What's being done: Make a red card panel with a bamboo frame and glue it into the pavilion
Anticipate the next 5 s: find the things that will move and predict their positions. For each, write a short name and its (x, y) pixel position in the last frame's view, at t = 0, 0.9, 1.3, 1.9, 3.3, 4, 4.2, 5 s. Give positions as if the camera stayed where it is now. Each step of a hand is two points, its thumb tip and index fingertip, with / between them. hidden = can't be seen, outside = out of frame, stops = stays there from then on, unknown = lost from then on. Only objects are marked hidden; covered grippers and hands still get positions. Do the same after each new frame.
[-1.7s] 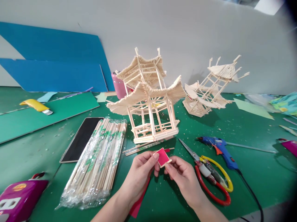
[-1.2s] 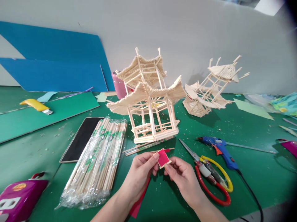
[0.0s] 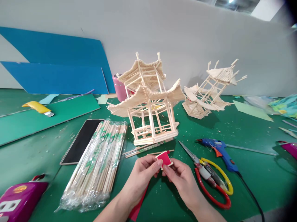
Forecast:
red card panel with bamboo frame: (164, 159) (162, 158) (166, 163) (165, 164) (162, 156) (168, 160) (167, 165) (166, 166)
left hand: (165, 160)/(166, 167) (161, 157)/(159, 168) (164, 161)/(164, 172) (164, 162)/(164, 174) (166, 163)/(165, 169) (167, 164)/(169, 161) (165, 162)/(165, 163) (164, 161)/(164, 166)
right hand: (163, 165)/(161, 171) (183, 158)/(183, 168) (177, 166)/(174, 168) (170, 170)/(170, 177) (185, 156)/(183, 172) (175, 158)/(171, 156) (174, 161)/(168, 157) (174, 165)/(169, 158)

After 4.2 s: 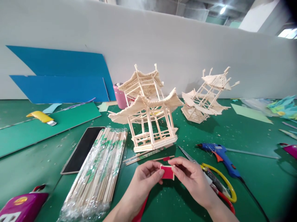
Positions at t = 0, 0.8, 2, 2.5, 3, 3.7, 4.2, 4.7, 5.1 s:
red card panel with bamboo frame: (167, 172) (166, 172) (167, 174) (167, 174) (167, 178) (166, 175) (165, 174) (164, 178) (167, 173)
left hand: (165, 169)/(166, 170) (165, 168)/(164, 173) (163, 166)/(165, 176) (163, 166)/(164, 176) (165, 168)/(167, 178) (165, 167)/(167, 175) (164, 166)/(165, 174) (167, 168)/(167, 172) (164, 167)/(167, 178)
right hand: (174, 167)/(169, 163) (174, 172)/(169, 164) (175, 166)/(175, 179) (173, 167)/(174, 179) (173, 169)/(172, 180) (182, 163)/(184, 179) (182, 165)/(180, 163) (167, 168)/(168, 173) (171, 162)/(171, 167)

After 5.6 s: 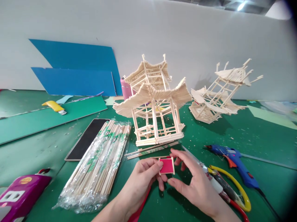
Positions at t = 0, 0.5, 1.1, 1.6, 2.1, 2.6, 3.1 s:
red card panel with bamboo frame: (167, 166) (170, 167) (170, 166) (170, 167) (171, 169) (169, 174) (170, 176)
left hand: (164, 161)/(166, 173) (164, 162)/(168, 172) (166, 163)/(167, 170) (169, 165)/(170, 170) (171, 168)/(173, 171) (172, 171)/(176, 173) (172, 171)/(175, 179)
right hand: (171, 178)/(172, 152) (173, 175)/(172, 156) (173, 174)/(172, 156) (178, 167)/(176, 150) (178, 170)/(173, 158) (175, 173)/(168, 168) (176, 172)/(170, 171)

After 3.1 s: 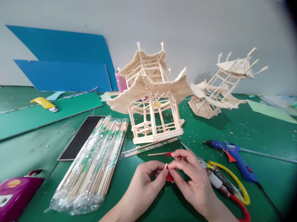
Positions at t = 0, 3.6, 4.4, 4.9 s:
red card panel with bamboo frame: (169, 174) (170, 110) (164, 96) (162, 95)
left hand: (171, 169)/(174, 176) (154, 115)/(167, 108) (152, 101)/(160, 91) (149, 102)/(155, 91)
right hand: (175, 169)/(169, 169) (223, 132)/(223, 124) (174, 101)/(170, 94) (174, 100)/(169, 92)

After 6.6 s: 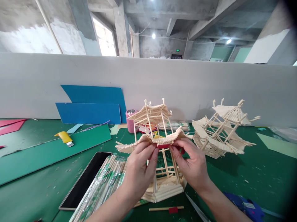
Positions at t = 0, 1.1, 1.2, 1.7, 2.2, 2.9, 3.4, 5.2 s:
red card panel with bamboo frame: (163, 146) (163, 146) (164, 146) (163, 146) (164, 147) (164, 149) (163, 147) (182, 202)
left hand: (157, 150)/(163, 152) (157, 149)/(161, 155) (157, 150)/(161, 155) (157, 150)/(161, 152) (156, 152)/(161, 150) (155, 152)/(160, 149) (156, 150)/(160, 151) (165, 200)/(173, 192)

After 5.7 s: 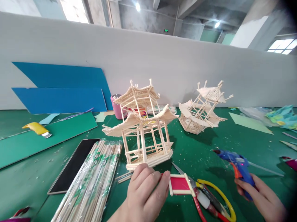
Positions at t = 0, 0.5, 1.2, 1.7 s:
red card panel with bamboo frame: (180, 184) (188, 195) (182, 187) (173, 178)
blue hot glue gun: hidden (197, 162) (203, 160) (211, 147)
left hand: (164, 184)/(172, 176) (171, 196)/(178, 186) (171, 198)/(178, 191) (164, 191)/(170, 182)

